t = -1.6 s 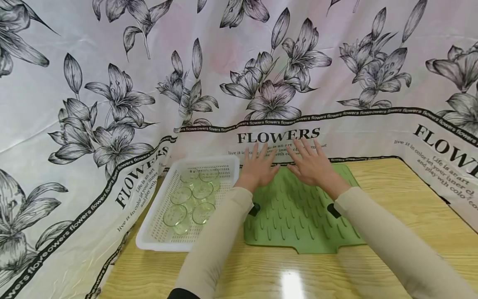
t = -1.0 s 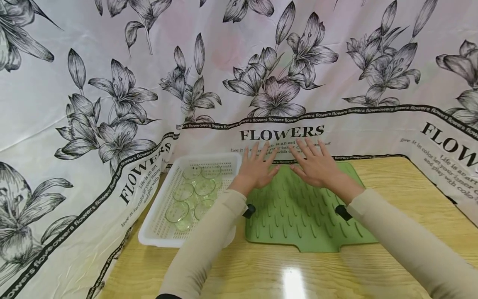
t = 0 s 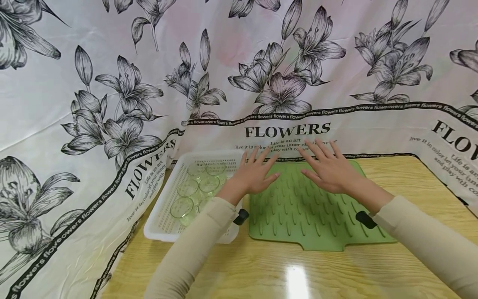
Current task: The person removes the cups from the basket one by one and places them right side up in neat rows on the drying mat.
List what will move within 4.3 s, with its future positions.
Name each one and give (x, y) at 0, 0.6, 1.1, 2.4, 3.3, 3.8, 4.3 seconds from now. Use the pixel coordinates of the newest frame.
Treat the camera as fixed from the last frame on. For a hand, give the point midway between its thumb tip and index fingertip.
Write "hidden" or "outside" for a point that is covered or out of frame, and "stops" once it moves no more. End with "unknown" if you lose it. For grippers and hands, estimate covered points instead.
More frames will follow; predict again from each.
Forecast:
left hand: (282, 163) (278, 167) (266, 168) (232, 178) (217, 193) (216, 200) (215, 202)
right hand: (303, 160) (309, 163) (313, 167) (332, 177) (349, 188) (357, 193) (363, 200)

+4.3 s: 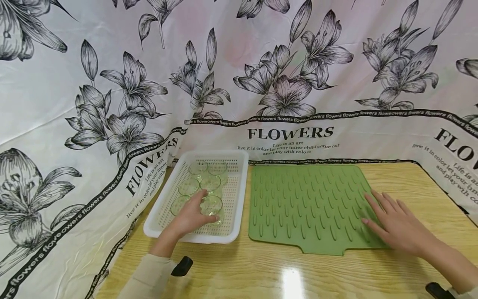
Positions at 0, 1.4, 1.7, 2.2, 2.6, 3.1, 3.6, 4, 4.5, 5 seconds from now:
clear green cup: (212, 210) (212, 210) (212, 211) (212, 211) (212, 210) (213, 206) (213, 201) (214, 198) (216, 194) (218, 190)
left hand: (217, 202) (216, 205) (217, 205) (218, 206) (218, 206) (220, 201) (218, 193) (219, 192) (223, 189) (224, 186)
right hand: (366, 205) (374, 219) (374, 220) unknown

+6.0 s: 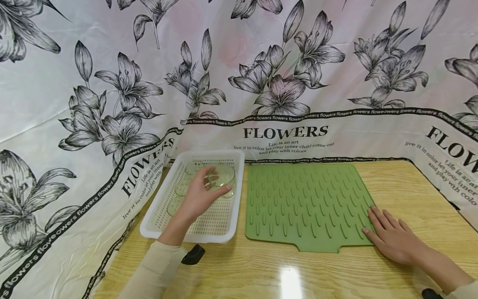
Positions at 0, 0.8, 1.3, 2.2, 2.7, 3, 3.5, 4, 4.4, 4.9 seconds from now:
clear green cup: (221, 182) (237, 175) (250, 171) (271, 173) (282, 174) (286, 174) (297, 176) (306, 177) (312, 176) (315, 175)
left hand: (228, 175) (242, 168) (255, 165) (276, 166) (287, 167) (290, 168) (302, 171) (312, 172) (317, 169) (321, 170)

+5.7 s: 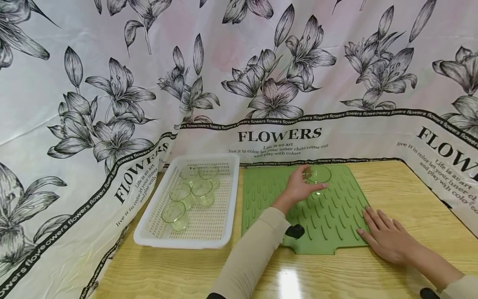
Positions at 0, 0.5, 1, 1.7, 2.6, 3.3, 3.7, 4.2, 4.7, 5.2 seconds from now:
clear green cup: (317, 180) (322, 183) (324, 184) (326, 184) stops

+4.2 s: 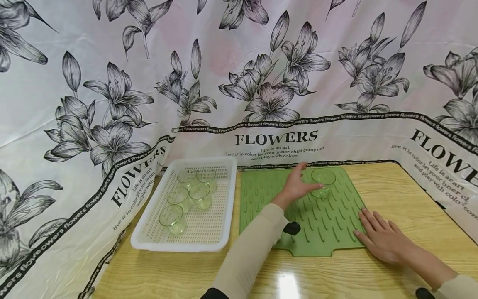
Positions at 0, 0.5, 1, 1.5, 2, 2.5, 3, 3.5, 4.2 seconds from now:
left hand: (318, 173) (317, 175) (313, 180) (303, 186) (278, 185) (236, 178) (192, 181) (176, 194) (171, 200)

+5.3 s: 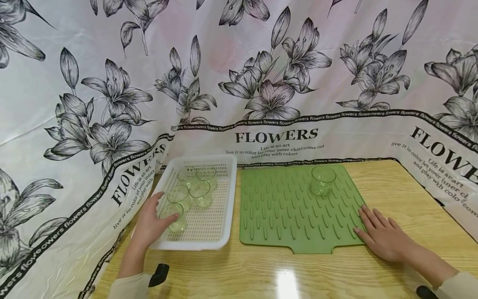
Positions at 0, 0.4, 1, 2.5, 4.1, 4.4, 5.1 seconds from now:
clear green cup: (174, 218) (174, 218) (174, 219) (174, 217) (174, 214) (173, 212) (173, 208)
left hand: (174, 201) (176, 204) (179, 206) (181, 212) (180, 207) (181, 205) (179, 199)

